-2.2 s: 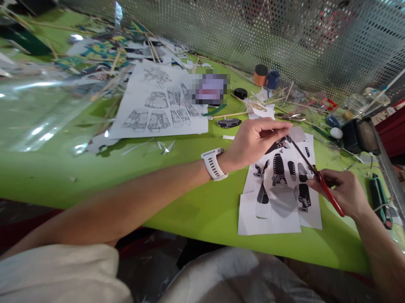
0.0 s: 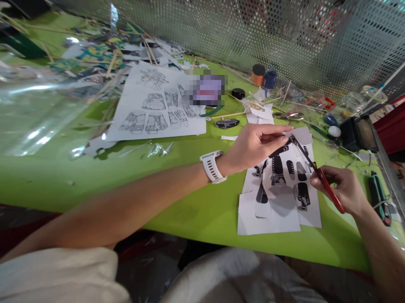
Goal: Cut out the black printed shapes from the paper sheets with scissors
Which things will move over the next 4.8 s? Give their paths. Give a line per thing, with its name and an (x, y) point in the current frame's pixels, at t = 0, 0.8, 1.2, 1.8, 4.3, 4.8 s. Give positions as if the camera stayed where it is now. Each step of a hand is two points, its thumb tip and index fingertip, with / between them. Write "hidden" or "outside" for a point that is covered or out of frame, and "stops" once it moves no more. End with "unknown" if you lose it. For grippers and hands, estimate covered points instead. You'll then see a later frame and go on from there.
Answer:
paper piece with black printed shape: (288, 144) (288, 145) (290, 139) (278, 129) (276, 124) (282, 130)
left hand: (288, 140)/(294, 131) (287, 143)/(288, 130) (287, 146)/(283, 136) (285, 135)/(282, 135) (282, 131)/(280, 128) (280, 136)/(282, 131)

